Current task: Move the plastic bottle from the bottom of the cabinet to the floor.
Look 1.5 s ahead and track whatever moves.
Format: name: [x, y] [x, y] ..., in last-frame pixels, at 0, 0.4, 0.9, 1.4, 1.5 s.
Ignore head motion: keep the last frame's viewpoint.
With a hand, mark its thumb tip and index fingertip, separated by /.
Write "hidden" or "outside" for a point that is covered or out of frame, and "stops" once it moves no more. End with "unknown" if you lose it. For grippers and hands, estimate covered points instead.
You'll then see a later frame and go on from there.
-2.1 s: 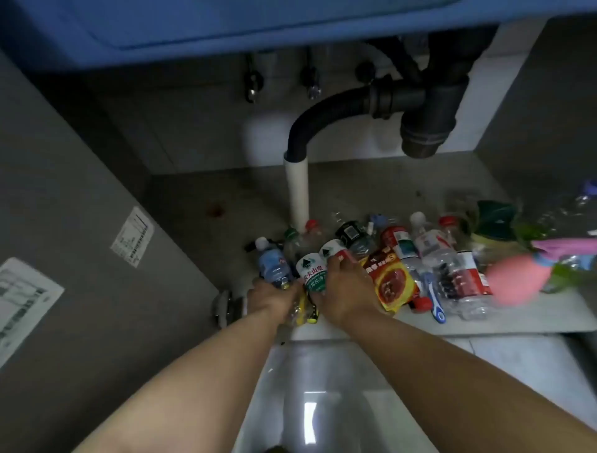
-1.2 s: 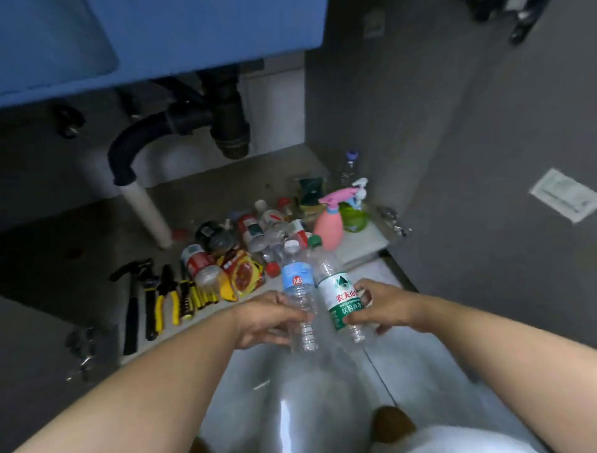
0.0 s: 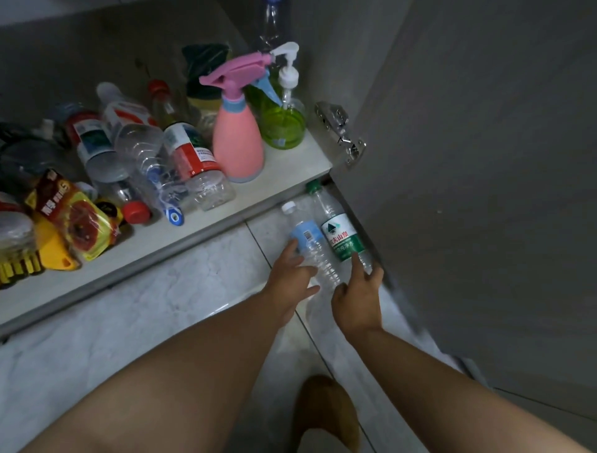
clear bottle with blue label: [312, 246] [321, 227] [321, 227] hidden hidden
green-capped bottle with green and white label: [340, 231] [333, 203] stops
red-capped bottle with red label: [9, 219] [9, 219] [9, 219] outside outside
left hand: [317, 270]/[301, 237] [328, 265]/[318, 235] [89, 264]/[113, 261] outside outside
right hand: [346, 286]/[355, 252] [349, 290]/[371, 265] [193, 284]/[187, 279] [110, 169]/[158, 124] [121, 167]/[166, 140]

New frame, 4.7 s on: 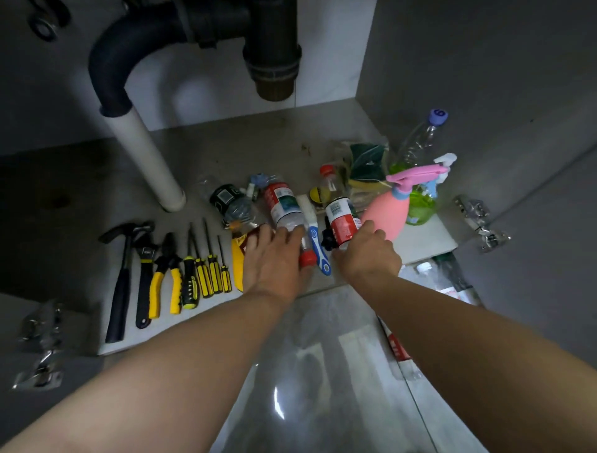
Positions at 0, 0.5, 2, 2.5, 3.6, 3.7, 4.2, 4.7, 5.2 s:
red-capped bottle with red label: [340, 215] [345, 229] [373, 332] [374, 333] [373, 354] [369, 348] [384, 338] [377, 340] [373, 339]
red-capped bottle with red label: [285, 208] [284, 203] [347, 369] [354, 363] [396, 337] [429, 324] [446, 298] [455, 287] [453, 286]
red and yellow packet: [246, 243] [246, 243] [246, 243] [246, 243] [246, 243] [246, 243] [246, 243] [246, 243] [270, 260]
left hand: [313, 258]/[301, 223] [299, 258]/[306, 241] [346, 301]/[333, 314] [351, 309]/[339, 316] [373, 293]/[364, 306] [378, 321]/[360, 321] [393, 344]/[397, 336] [364, 318]/[369, 311] [250, 267]/[249, 243]
right hand: [339, 248]/[365, 232] [346, 265]/[368, 246] [378, 371]/[405, 338] [385, 370]/[399, 341] [387, 369]/[408, 346] [416, 350]/[443, 335] [451, 317]/[475, 302] [423, 319]/[425, 297] [288, 274]/[301, 262]

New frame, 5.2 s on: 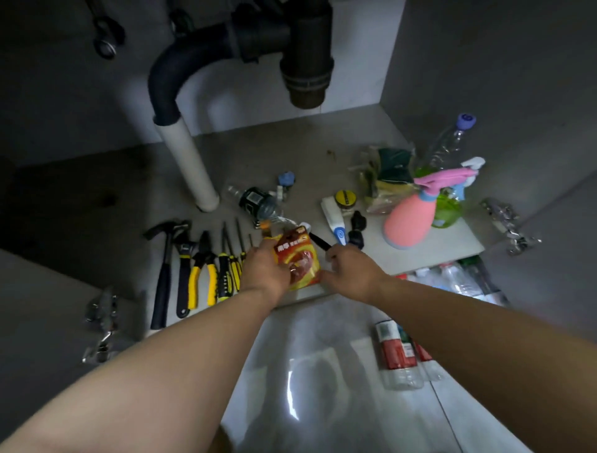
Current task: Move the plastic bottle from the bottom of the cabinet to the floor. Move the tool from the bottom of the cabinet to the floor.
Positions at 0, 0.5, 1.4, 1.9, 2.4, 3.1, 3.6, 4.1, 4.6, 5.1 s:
red-capped bottle with red label: [396, 346] [396, 346] [396, 346] [396, 346] [396, 346] [411, 333] [404, 334] [397, 339] [370, 349] [370, 349]
clear bottle with dark green label: [256, 203] [259, 202] [376, 244] [456, 339] [447, 328] stops
red and yellow packet: [298, 259] [314, 248] [450, 297] [499, 344] [486, 326] [489, 305] [481, 307] [469, 305] [468, 312] [468, 312]
left hand: [282, 264]/[279, 242] [257, 228]/[261, 198] [388, 265]/[368, 229] [481, 331]/[444, 332] [437, 322]/[416, 303] [418, 345]/[384, 310] [409, 351]/[374, 314] [396, 348]/[363, 308] [313, 339]/[303, 310] [281, 286]/[283, 282]
right hand: [317, 272]/[329, 261] [318, 252]/[324, 246] [463, 301]/[460, 297] [521, 343]/[530, 345] [512, 326]/[521, 333] [484, 331]/[518, 307] [476, 341]/[508, 314] [468, 333]/[486, 314] [399, 324]/[390, 305] [387, 269]/[388, 273]

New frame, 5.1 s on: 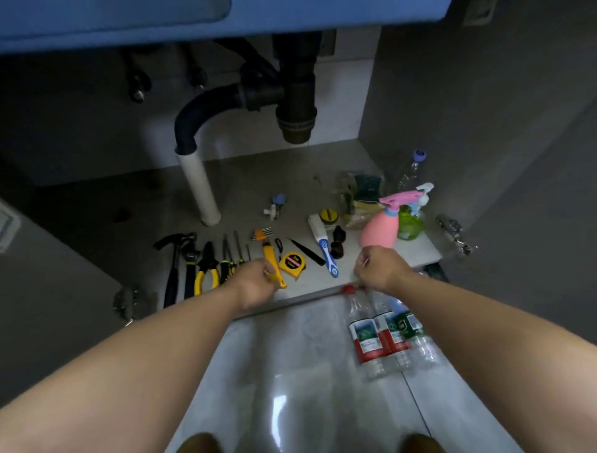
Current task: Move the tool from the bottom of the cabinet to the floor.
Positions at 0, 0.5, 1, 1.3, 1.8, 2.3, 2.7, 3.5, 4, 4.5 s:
claw hammer with black handle: [173, 272] [173, 265] [176, 270] [186, 269] [264, 275] [287, 384] [291, 361] stops
adjustable wrench: [190, 272] [190, 272] [190, 272] [189, 268] [187, 262] [190, 277] [190, 287] [251, 345] [270, 381] [269, 375]
yellow-handled pliers: [207, 268] [207, 268] [207, 268] [207, 268] [207, 268] [207, 268] [207, 268] [207, 268] [207, 271] [202, 282]
left hand: [274, 282]/[275, 279] [196, 297]/[171, 274] [182, 300]/[174, 297] [202, 302]/[203, 292] [196, 275]/[202, 278] [192, 291]/[179, 287] [188, 296]/[189, 302] [241, 333]/[239, 337] [205, 284]/[196, 283] [193, 303]/[202, 293]
right hand: [358, 267]/[359, 271] [232, 291]/[229, 294] [233, 297]/[229, 302] [215, 279]/[221, 280] [258, 270]/[257, 270] [282, 383]/[281, 385] [282, 362]/[292, 361] [251, 335]/[255, 340] [271, 371]/[266, 376] [264, 352]/[261, 357]

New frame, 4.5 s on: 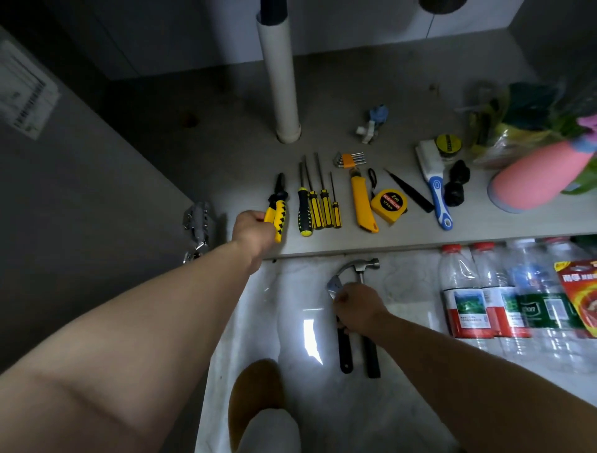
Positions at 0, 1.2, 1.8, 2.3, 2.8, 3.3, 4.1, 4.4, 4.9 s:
yellow-handled pliers: [277, 210] [316, 310] [319, 307] [319, 313] [321, 308] stops
large screwdriver with black and yellow grip: [304, 203] [390, 308] [389, 315] [381, 324] stops
yellow and black striped screwdriver: [313, 200] [313, 200] [313, 200] [313, 200] [315, 199] [289, 212] [294, 325] [298, 311] [303, 309]
yellow and black striped screwdriver: [325, 198] [325, 198] [325, 198] [325, 198] [325, 198] [315, 197] [406, 326] [393, 314] [390, 313]
left hand: [265, 233]/[276, 223] [316, 340]/[312, 322] [317, 327]/[306, 313] [312, 299]/[310, 298] [319, 203]/[292, 192] [288, 231]/[279, 222] [288, 337]/[296, 331] [294, 319]/[296, 311] [298, 307]/[296, 305]
right hand: [340, 302]/[335, 306] [399, 341]/[395, 330] [396, 346]/[402, 337] [379, 306]/[385, 311] [347, 217]/[345, 212] [327, 215]/[330, 205] [408, 350]/[421, 359] [398, 338]/[408, 347] [395, 311]/[400, 312]

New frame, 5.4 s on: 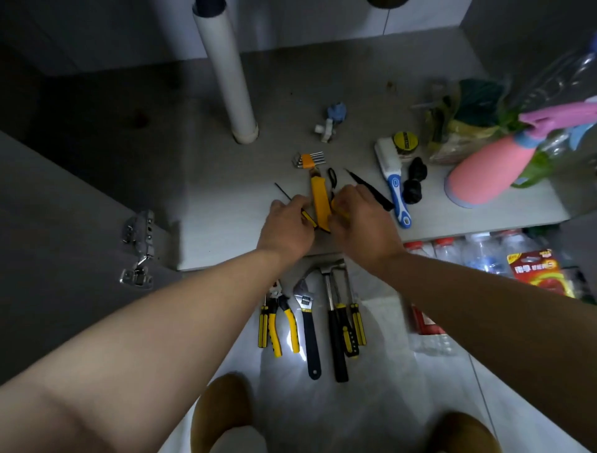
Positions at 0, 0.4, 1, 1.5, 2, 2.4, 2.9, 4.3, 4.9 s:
small yellow striped screwdriver: [300, 211] [269, 217] [256, 268] [247, 302] [265, 307] [259, 318] stops
yellow utility knife: [321, 200] [316, 199] [369, 319] [363, 300] [366, 306] stops
yellow tape measure: [340, 207] [340, 207] [340, 207] [340, 207] [348, 205] [341, 214] [306, 281] [232, 285] hidden
black tester pen: [372, 191] [372, 191] [372, 191] [372, 191] [372, 191] [372, 191] [361, 184] [264, 313] [241, 331]
left hand: [303, 219]/[312, 201] [277, 245]/[281, 236] [284, 321]/[293, 317] [245, 312]/[248, 312] [262, 318]/[267, 312] [286, 289]/[286, 293] [317, 270]/[320, 267] [276, 319]/[274, 321] [311, 281]/[295, 301]
right hand: [334, 217]/[339, 207] [316, 216]/[322, 179] [368, 346]/[375, 332] [367, 324]/[371, 304] [352, 237]/[356, 212] [342, 231]/[346, 193] [352, 229]/[353, 189] [277, 332]/[286, 319] [374, 223]/[376, 212]

